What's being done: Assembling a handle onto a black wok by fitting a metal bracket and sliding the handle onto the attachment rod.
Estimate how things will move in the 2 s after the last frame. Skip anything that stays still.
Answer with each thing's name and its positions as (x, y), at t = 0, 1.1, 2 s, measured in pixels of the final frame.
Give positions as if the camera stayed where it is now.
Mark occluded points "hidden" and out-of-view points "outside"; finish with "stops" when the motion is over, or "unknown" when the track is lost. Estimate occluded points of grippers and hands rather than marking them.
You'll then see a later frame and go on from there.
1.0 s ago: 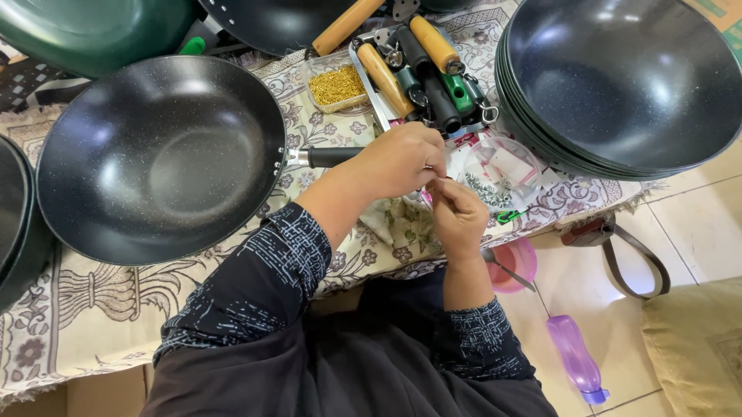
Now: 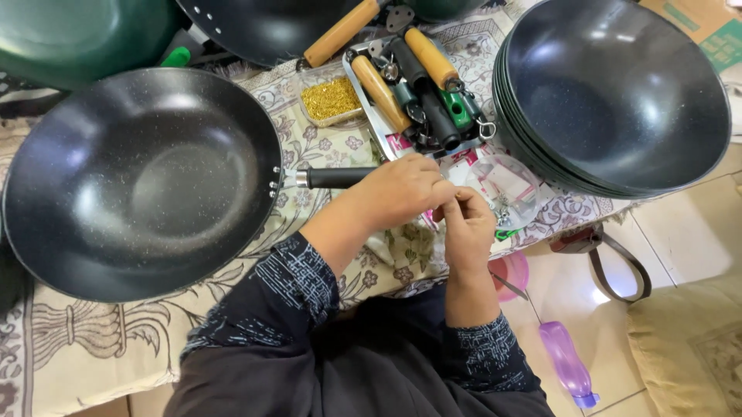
small metal hanging ring fastener: hidden (444, 181) (440, 201)

